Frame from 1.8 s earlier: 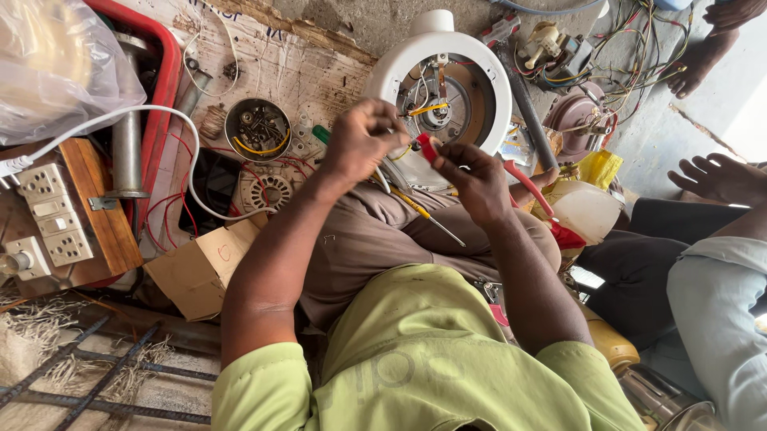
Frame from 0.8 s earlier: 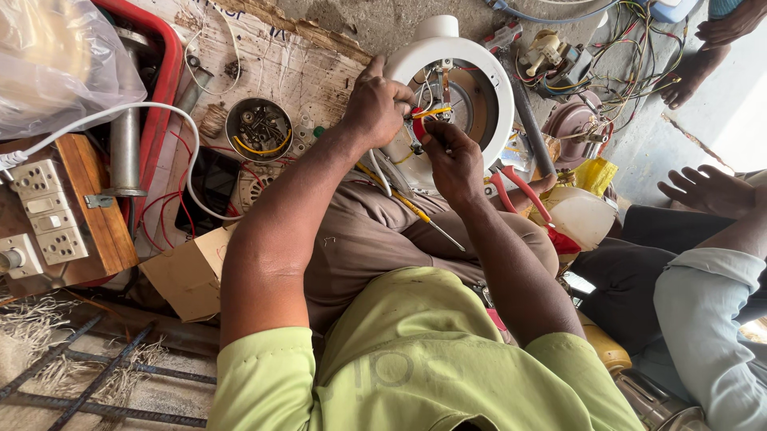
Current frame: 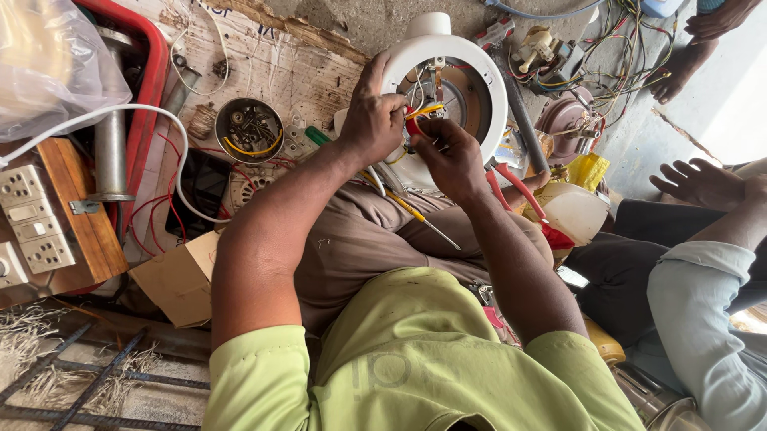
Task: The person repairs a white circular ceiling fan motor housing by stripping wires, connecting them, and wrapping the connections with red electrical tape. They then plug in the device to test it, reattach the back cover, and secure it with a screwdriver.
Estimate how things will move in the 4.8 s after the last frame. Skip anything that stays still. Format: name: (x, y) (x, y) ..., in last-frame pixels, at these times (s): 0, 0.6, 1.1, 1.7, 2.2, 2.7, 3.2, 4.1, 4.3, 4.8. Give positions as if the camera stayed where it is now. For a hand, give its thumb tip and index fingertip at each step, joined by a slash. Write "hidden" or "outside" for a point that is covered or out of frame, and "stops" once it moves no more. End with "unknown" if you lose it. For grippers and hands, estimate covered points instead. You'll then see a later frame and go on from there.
red electrical tape roll: (413, 126) (410, 130) (406, 132) (405, 143) (426, 122) (412, 129) (415, 109) (417, 94) (412, 95) (417, 89)
left hand: (396, 109)/(402, 107) (398, 111)/(404, 109) (395, 119)/(394, 121) (419, 132)/(420, 121) (427, 144)/(428, 124) (417, 141)/(419, 128) (403, 130)/(411, 113) (407, 115)/(403, 105) (401, 116)/(400, 101) (408, 111)/(401, 96)
right hand: (417, 138)/(420, 126) (418, 142)/(417, 135) (410, 140)/(409, 135) (416, 157)/(411, 144) (442, 122)/(436, 122) (420, 126)/(420, 134) (406, 139)/(401, 121) (430, 109)/(433, 111) stops

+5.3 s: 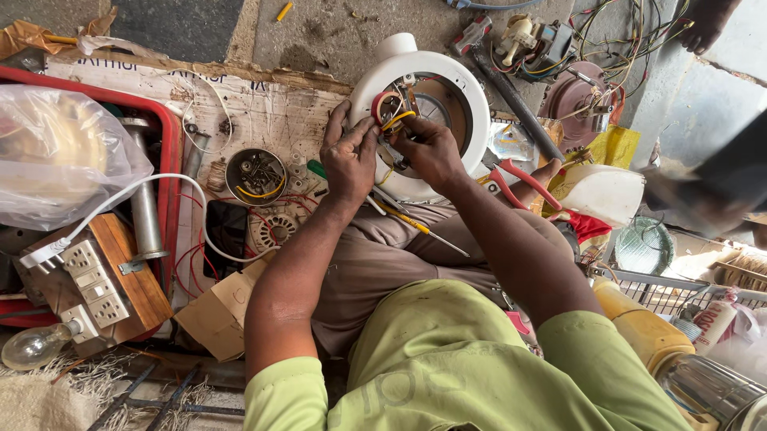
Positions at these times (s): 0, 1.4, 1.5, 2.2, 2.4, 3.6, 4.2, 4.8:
red electrical tape roll: (388, 109) (392, 125) (394, 125) (397, 131) (398, 136) (374, 112) (373, 111) (386, 115)
left hand: (374, 130)/(371, 117) (376, 138)/(377, 132) (376, 137)/(376, 132) (375, 137)/(379, 132) (376, 138)/(378, 132) (376, 134)/(363, 117) (372, 133)/(357, 111) (375, 126)/(378, 107)
right hand: (393, 137)/(388, 122) (414, 124)/(403, 93) (416, 119)/(406, 96) (407, 115)/(402, 92) (423, 141)/(415, 120) (409, 92)/(403, 92) (401, 129)/(402, 131) (399, 135)/(394, 119)

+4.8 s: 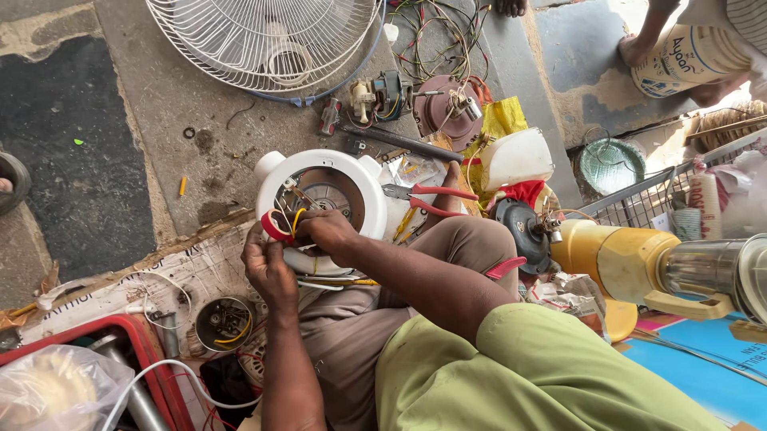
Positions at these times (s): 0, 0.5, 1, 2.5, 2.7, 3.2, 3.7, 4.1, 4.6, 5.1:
red electrical tape roll: (277, 226) (276, 222) (283, 222) (290, 229) (291, 228) (286, 237) (293, 243) (290, 245) stops
left hand: (274, 240)/(267, 224) (270, 237)/(263, 222) (274, 236)/(271, 222) (311, 245)/(275, 221) (311, 248)/(279, 220) (295, 252)/(271, 230) (287, 258)/(274, 230) (290, 260)/(283, 232) (289, 249)/(286, 244) (281, 255)/(278, 245)
right hand: (298, 231)/(288, 221) (300, 231)/(289, 220) (300, 236)/(293, 227) (304, 236)/(293, 202) (303, 234)/(293, 204) (302, 234)/(285, 219) (298, 225)/(283, 216) (316, 253)/(296, 236) (319, 247)/(311, 231) (290, 267)/(277, 238)

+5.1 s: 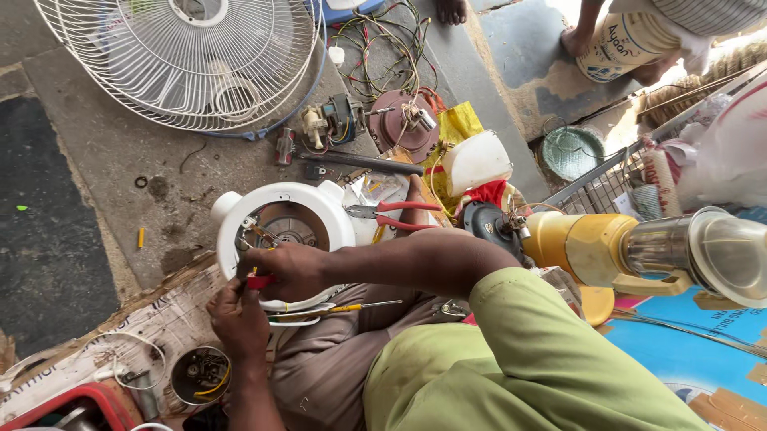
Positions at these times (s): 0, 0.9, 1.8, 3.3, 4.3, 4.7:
red electrical tape roll: (259, 280) (231, 268) (228, 259) (247, 262) (257, 264) (255, 266)
left hand: (250, 287)/(246, 278) (241, 273)/(239, 264) (233, 268)/(244, 277) (232, 261)/(235, 253) (250, 270)/(242, 263) (242, 274)/(233, 271)
right hand: (257, 300)/(241, 272) (265, 274)/(258, 261) (260, 253)/(251, 248) (269, 273)/(259, 267) (261, 270)/(255, 259) (251, 274)/(253, 267)

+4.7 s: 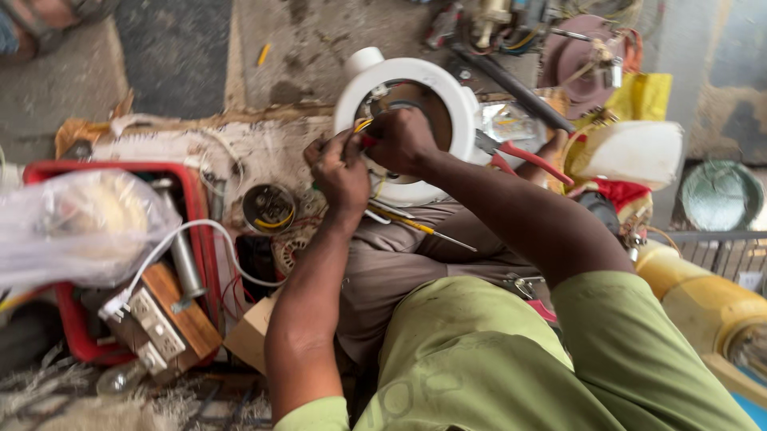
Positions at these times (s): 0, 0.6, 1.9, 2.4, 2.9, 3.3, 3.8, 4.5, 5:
right hand: (363, 144)/(368, 138) (377, 146)/(362, 133) (381, 129)/(369, 111) (381, 129)/(376, 117) (370, 134)/(373, 120) (379, 133)/(374, 120) (380, 156)/(369, 132) (370, 153)/(362, 143) (379, 166)/(375, 146)

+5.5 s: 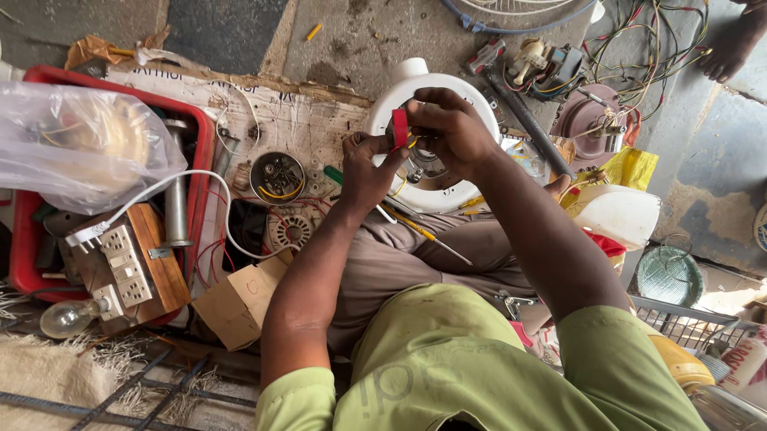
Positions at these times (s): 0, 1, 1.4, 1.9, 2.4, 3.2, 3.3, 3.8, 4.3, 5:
red electrical tape roll: (399, 128) (392, 116) (389, 126) (405, 122) (404, 137) (404, 152) (406, 152) (400, 154) (404, 165) (408, 163)
left hand: (403, 150)/(400, 148) (392, 128)/(387, 120) (380, 124)/(381, 110) (408, 133)/(406, 116) (408, 148)/(405, 118) (390, 139)/(392, 134) (391, 139)/(392, 133) (413, 166)/(411, 139) (395, 157)/(399, 142) (396, 149)/(392, 139)
right hand: (415, 106)/(412, 98) (432, 129)/(422, 129) (433, 132)/(420, 128) (422, 156)/(423, 144) (415, 154)/(413, 141) (408, 166)/(408, 153) (413, 169)/(411, 149) (410, 167)/(416, 128) (409, 158)/(414, 136) (416, 187)/(417, 155)

